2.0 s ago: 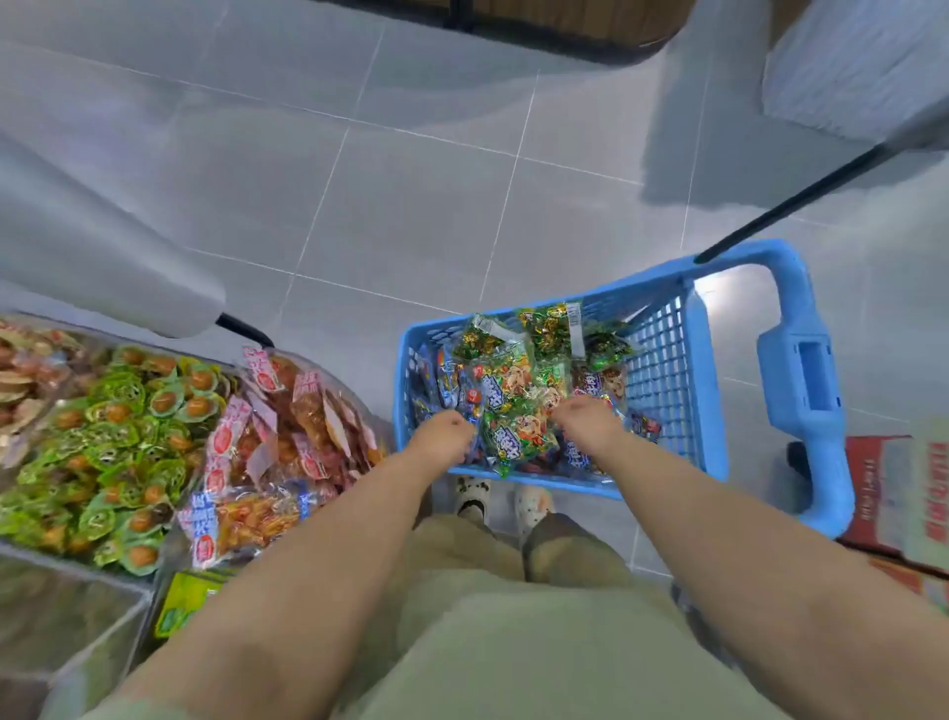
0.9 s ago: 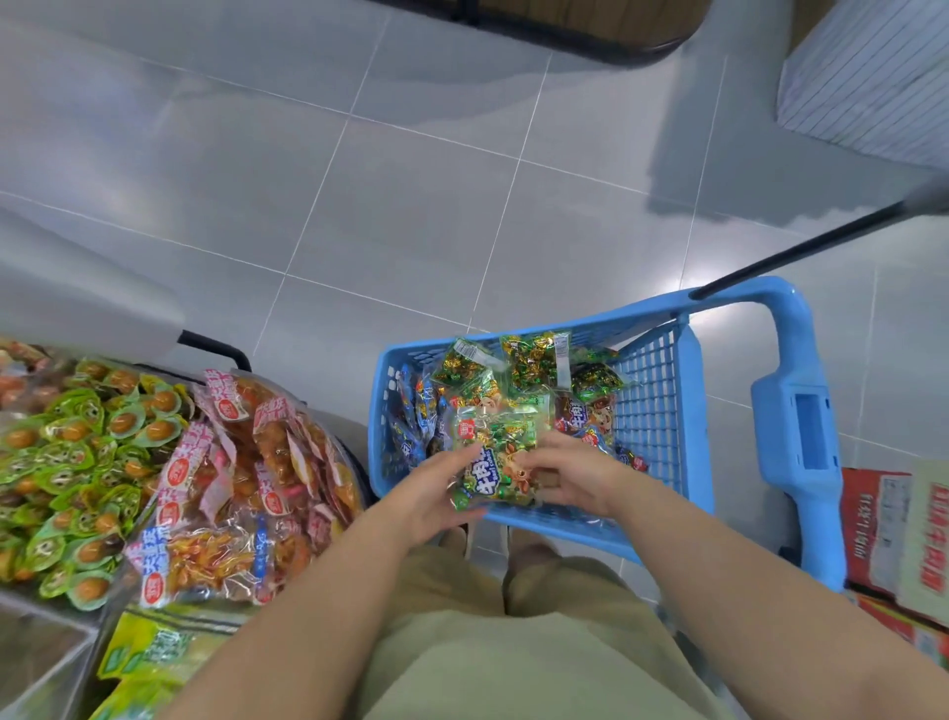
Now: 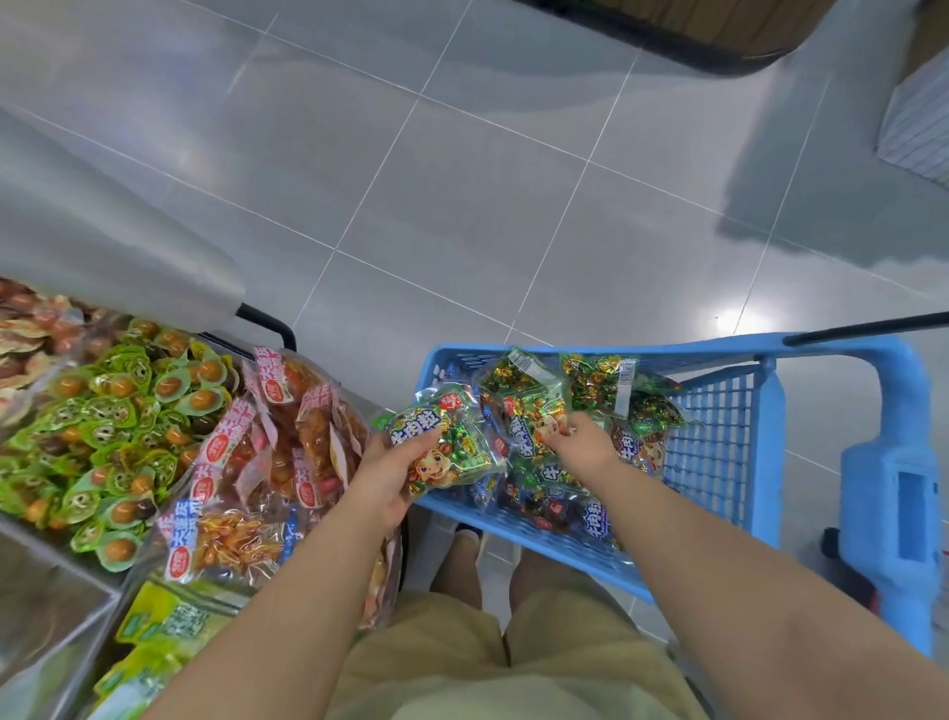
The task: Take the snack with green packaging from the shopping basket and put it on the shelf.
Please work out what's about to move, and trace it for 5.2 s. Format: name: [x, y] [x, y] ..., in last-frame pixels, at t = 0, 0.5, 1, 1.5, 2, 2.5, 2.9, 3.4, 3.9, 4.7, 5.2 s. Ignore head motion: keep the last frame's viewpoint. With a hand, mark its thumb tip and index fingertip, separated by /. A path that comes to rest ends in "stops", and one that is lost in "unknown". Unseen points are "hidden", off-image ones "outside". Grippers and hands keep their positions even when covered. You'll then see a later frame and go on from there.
green snack packet: [442, 442] [447, 463] [494, 462] [462, 460] [424, 476] outside outside outside outside outside outside
green snack packet: [531, 420] [591, 428] [571, 454] [477, 469] [443, 483] outside outside outside outside outside outside
green snack packet: hidden hidden hidden [564, 449] [554, 452] [317, 630] outside outside outside outside outside
left hand: [438, 436]/[420, 423] [457, 456]/[414, 444] [510, 465]/[491, 447] [464, 451]/[437, 443] [421, 473]/[389, 456] outside outside outside outside outside outside
right hand: [542, 431]/[555, 426] [608, 406]/[597, 426] [523, 462]/[536, 458] [568, 441]/[609, 424] [556, 445]/[575, 410] [356, 656]/[322, 606] outside outside outside outside outside

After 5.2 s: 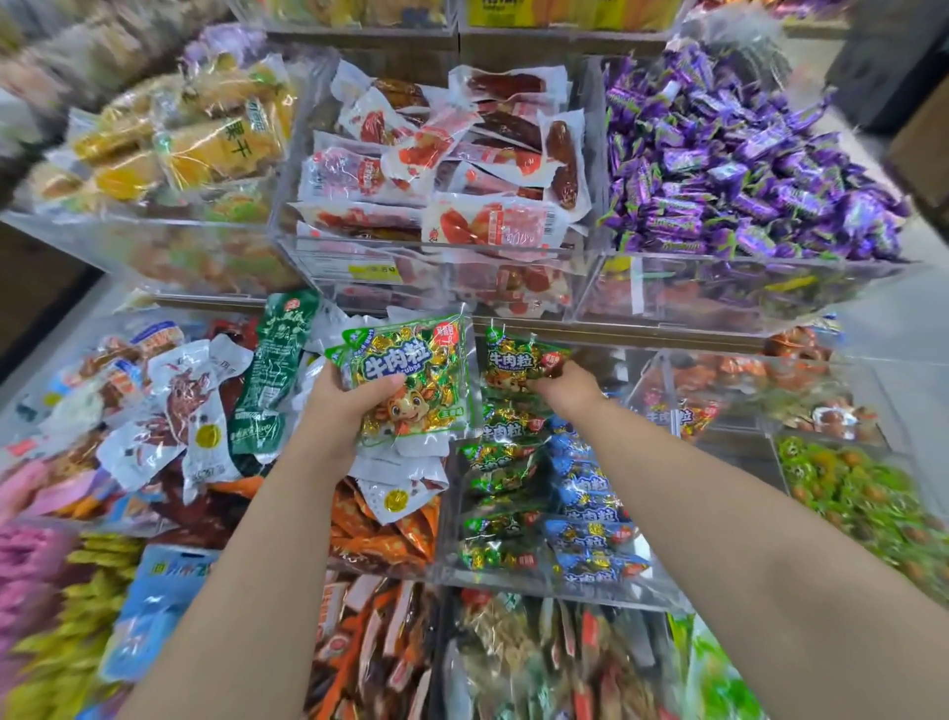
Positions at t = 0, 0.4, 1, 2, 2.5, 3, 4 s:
green snack packet: [406, 380] [435, 389] [563, 399] [519, 373] [525, 371] [524, 370] [523, 354]
green snack packet: [418, 387] [452, 397] [453, 413] [418, 404] [440, 400] [450, 390] [527, 376]
green snack packet: [519, 367] [529, 367] [512, 344] stops
left hand: [416, 393]/[369, 350] [440, 391]/[403, 359] [451, 363]/[405, 366] [417, 361]/[400, 368] [442, 359]/[418, 355] [455, 350]/[425, 353] [459, 414]/[456, 403]
right hand: [530, 378]/[556, 368] [540, 377]/[558, 380] [562, 406]/[585, 385] [522, 358]/[569, 342] [523, 358]/[579, 341] [530, 374]/[551, 372] [553, 388]/[568, 374]

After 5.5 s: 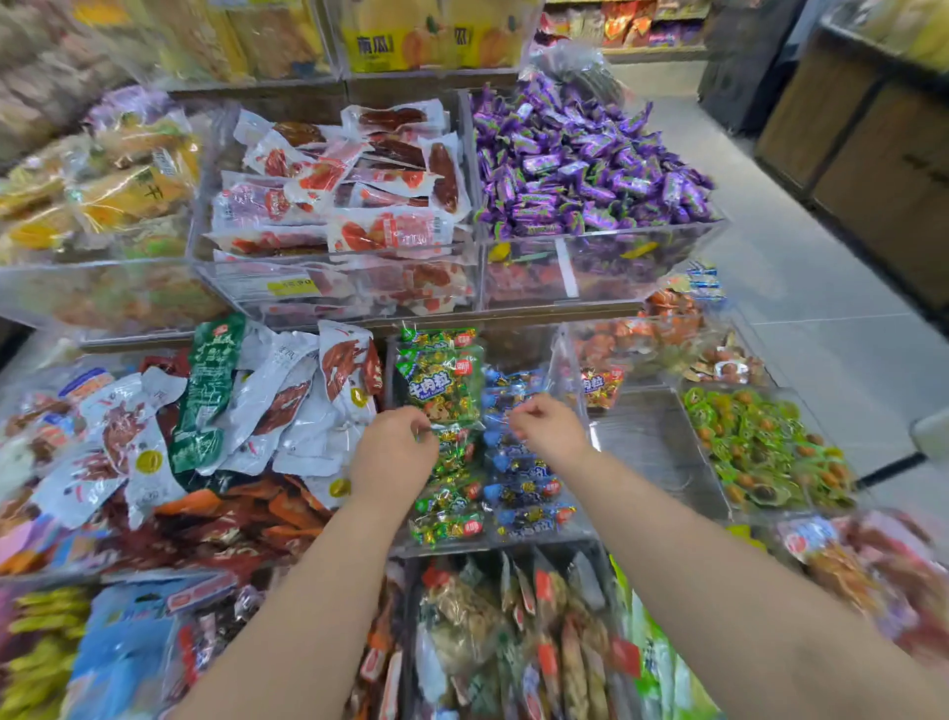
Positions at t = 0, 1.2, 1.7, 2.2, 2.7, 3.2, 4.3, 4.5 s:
left hand: [428, 432]/[430, 427] outside outside outside outside outside outside outside
right hand: [514, 419]/[509, 424] outside outside outside outside outside outside outside

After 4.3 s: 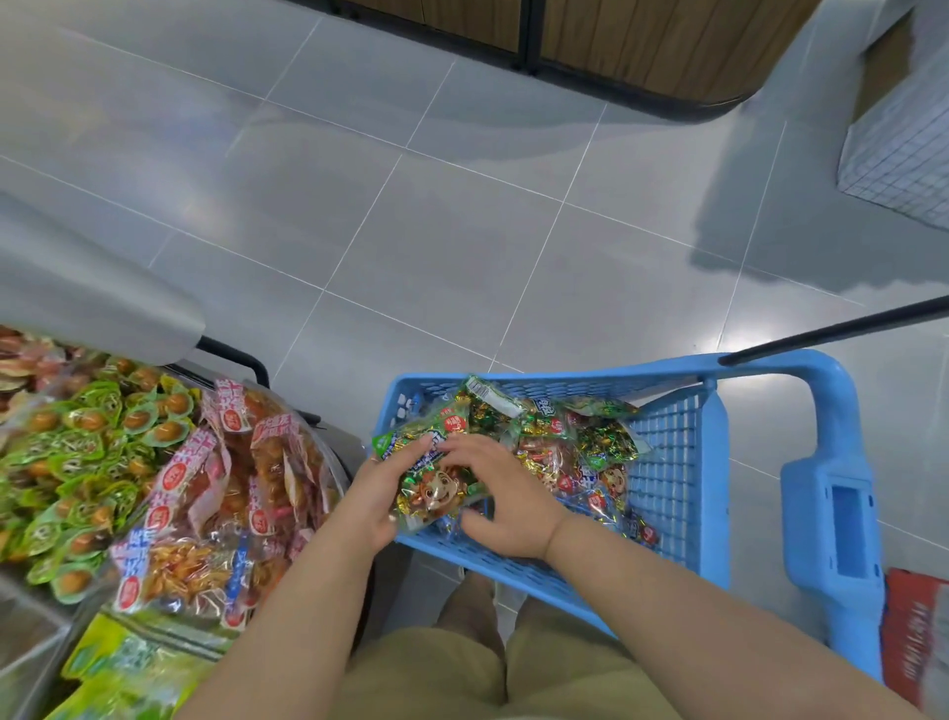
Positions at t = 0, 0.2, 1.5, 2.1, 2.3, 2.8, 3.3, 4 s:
green snack packet: [415, 463] [426, 480] outside outside outside outside outside outside
green snack packet: [430, 475] [413, 472] outside outside outside outside outside outside
green snack packet: [486, 407] [489, 409] [225, 665] outside outside outside outside outside
left hand: [434, 443]/[443, 442] [417, 452]/[419, 454] outside unknown
right hand: [464, 507]/[435, 462] [507, 414]/[509, 388] [171, 679]/outside outside outside outside outside outside

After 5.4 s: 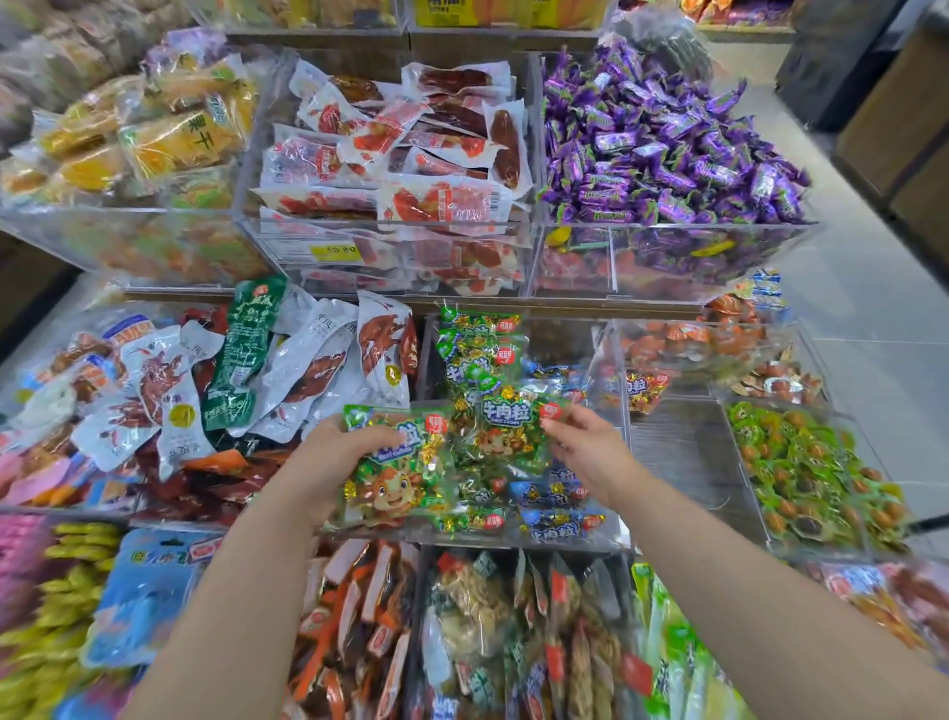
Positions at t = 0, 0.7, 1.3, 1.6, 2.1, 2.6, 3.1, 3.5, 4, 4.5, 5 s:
green snack packet: [396, 463] [381, 442] [402, 446] [451, 456] [478, 433] [476, 425] [471, 437] [477, 429] [478, 440] [472, 446] [472, 446]
green snack packet: [507, 423] [476, 407] [476, 408] [474, 393] [473, 396] [473, 396] [471, 403] stops
left hand: [409, 436]/[387, 423] [383, 435]/[383, 420] [405, 440]/[397, 420] [456, 458]/[449, 433] [474, 447]/[437, 411] [472, 456]/[451, 454] [453, 438]/[422, 389] [449, 443]/[433, 388] [468, 457]/[452, 390] [451, 437]/[439, 433] [668, 615]/[660, 585]
right hand: [538, 424]/[537, 415] [483, 403]/[504, 375] [462, 438]/[517, 352] [481, 447]/[526, 364] [502, 452]/[505, 421] [480, 451]/[508, 404] [467, 459]/[503, 393] [476, 457]/[500, 406] [600, 486]/[603, 474] [640, 585]/[638, 571] [741, 670]/[736, 659]

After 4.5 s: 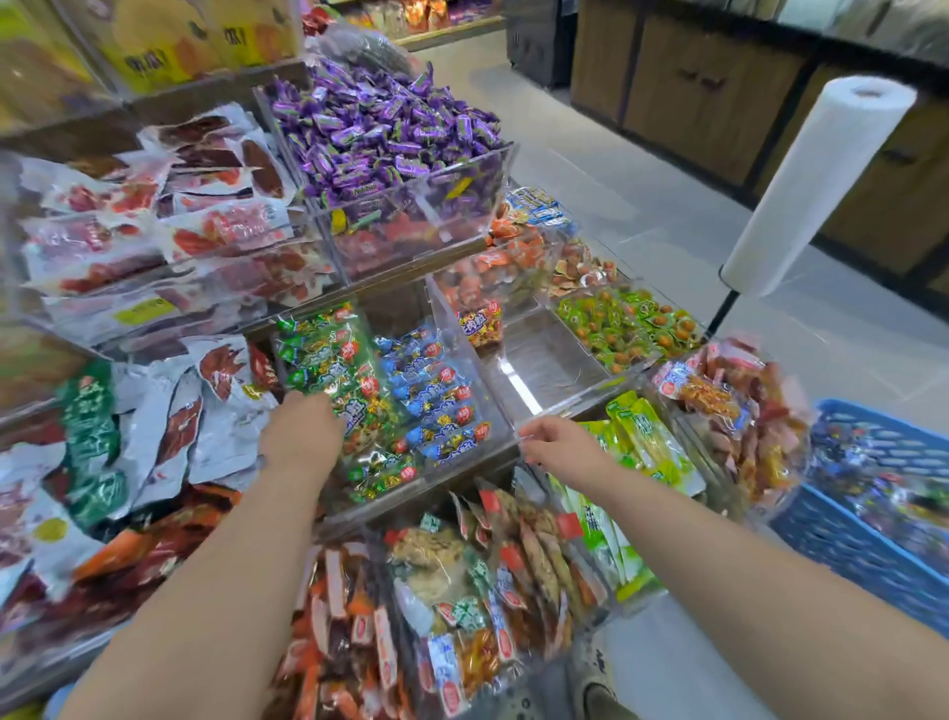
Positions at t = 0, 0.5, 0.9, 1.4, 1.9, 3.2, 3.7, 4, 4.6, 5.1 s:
green snack packet: hidden hidden outside outside outside outside [934, 466] [877, 441] [855, 439] [933, 468]
green snack packet: hidden hidden [925, 501] [925, 501] [925, 501] [925, 501] [925, 501] [918, 502] outside [941, 469]
left hand: [333, 419]/[322, 422] [543, 450]/[533, 436] [885, 507]/[880, 509] outside outside outside outside/[933, 449] [937, 421]/[857, 431] [898, 423]/[841, 421] outside/[904, 445]
right hand: [521, 445]/[518, 438] [607, 461]/[603, 457] [925, 507]/[930, 503] outside outside outside outside outside outside outside

